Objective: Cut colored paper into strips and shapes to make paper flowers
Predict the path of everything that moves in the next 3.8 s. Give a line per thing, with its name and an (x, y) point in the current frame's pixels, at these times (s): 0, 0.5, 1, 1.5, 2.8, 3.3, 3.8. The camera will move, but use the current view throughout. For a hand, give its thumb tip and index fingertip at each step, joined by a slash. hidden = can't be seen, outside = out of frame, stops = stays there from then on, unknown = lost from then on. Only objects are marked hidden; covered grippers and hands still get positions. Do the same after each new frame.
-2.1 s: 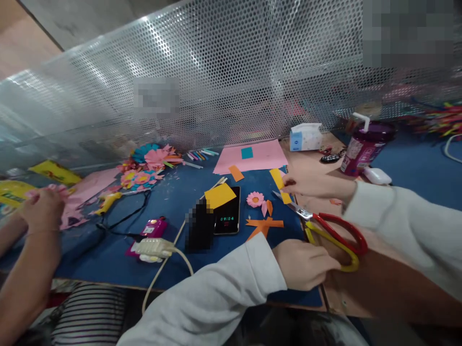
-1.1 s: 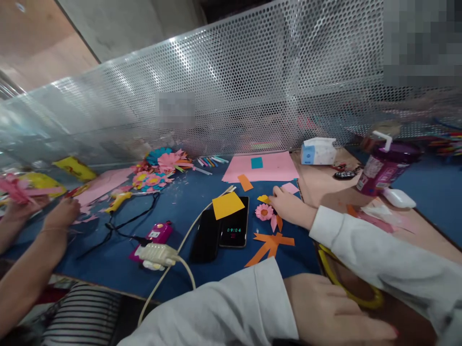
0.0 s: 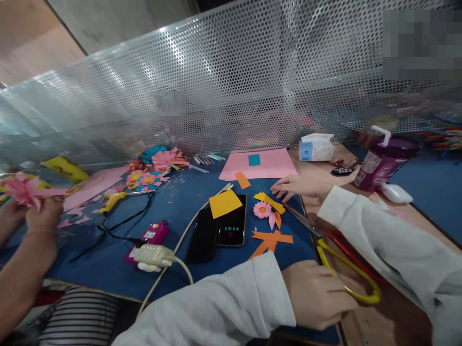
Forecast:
scissors with red and yellow handles: (326, 243) (326, 243) (326, 243) (326, 243) (326, 243) (329, 245) (345, 231)
yellow paper square: (225, 203) (225, 203) (252, 148) (279, 156) stops
blue paper piece: (254, 160) (254, 160) (254, 160) (254, 160) (307, 225) (293, 222) (307, 229)
left hand: (348, 311)/(352, 305) (350, 312)/(351, 304) (355, 314)/(346, 307) (347, 316)/(349, 309) (314, 224)/(314, 236) (315, 228)/(300, 222) (318, 233)/(317, 235)
right hand: (274, 188)/(270, 193) (254, 213)/(246, 213) (263, 161)/(257, 150) (265, 165)/(259, 159) unknown

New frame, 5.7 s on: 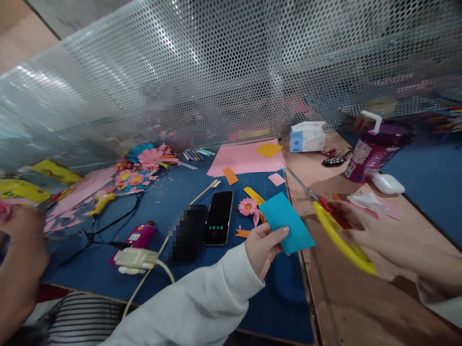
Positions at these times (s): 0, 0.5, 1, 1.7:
scissors with red and yellow handles: (326, 211) (324, 221) (320, 233) hidden
blue paper piece: (287, 223) (281, 216) (274, 218) (287, 226)
left hand: (294, 229)/(293, 226) (287, 220)/(281, 224) (273, 221)/(277, 229) (292, 230)/(282, 230)

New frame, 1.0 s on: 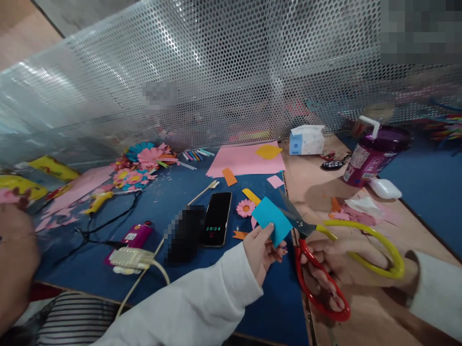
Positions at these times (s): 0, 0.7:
blue paper piece: (272, 220) (285, 229)
left hand: (271, 223)/(275, 231) (290, 232)/(280, 232)

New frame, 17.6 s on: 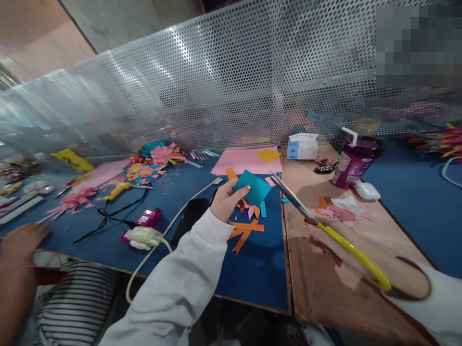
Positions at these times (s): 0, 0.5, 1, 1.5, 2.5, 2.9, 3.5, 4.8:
scissors with red and yellow handles: hidden hidden (318, 207) (319, 225) (319, 228) stops
blue paper piece: (252, 187) (238, 181) (254, 193) (254, 196) (261, 203) stops
left hand: (252, 186)/(250, 188) (239, 181)/(234, 179) (252, 189)/(247, 190) (257, 196)/(248, 196) (263, 204)/(255, 202) stops

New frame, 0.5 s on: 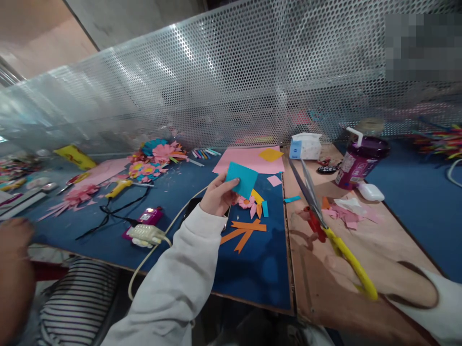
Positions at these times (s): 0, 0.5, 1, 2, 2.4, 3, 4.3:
scissors with red and yellow handles: hidden (322, 208) (322, 225) (323, 229) stops
blue paper piece: (241, 180) (256, 193) (257, 195) (264, 203) stops
left hand: (242, 180)/(236, 178) (255, 189)/(249, 189) (260, 196)/(251, 195) (266, 204)/(258, 201) stops

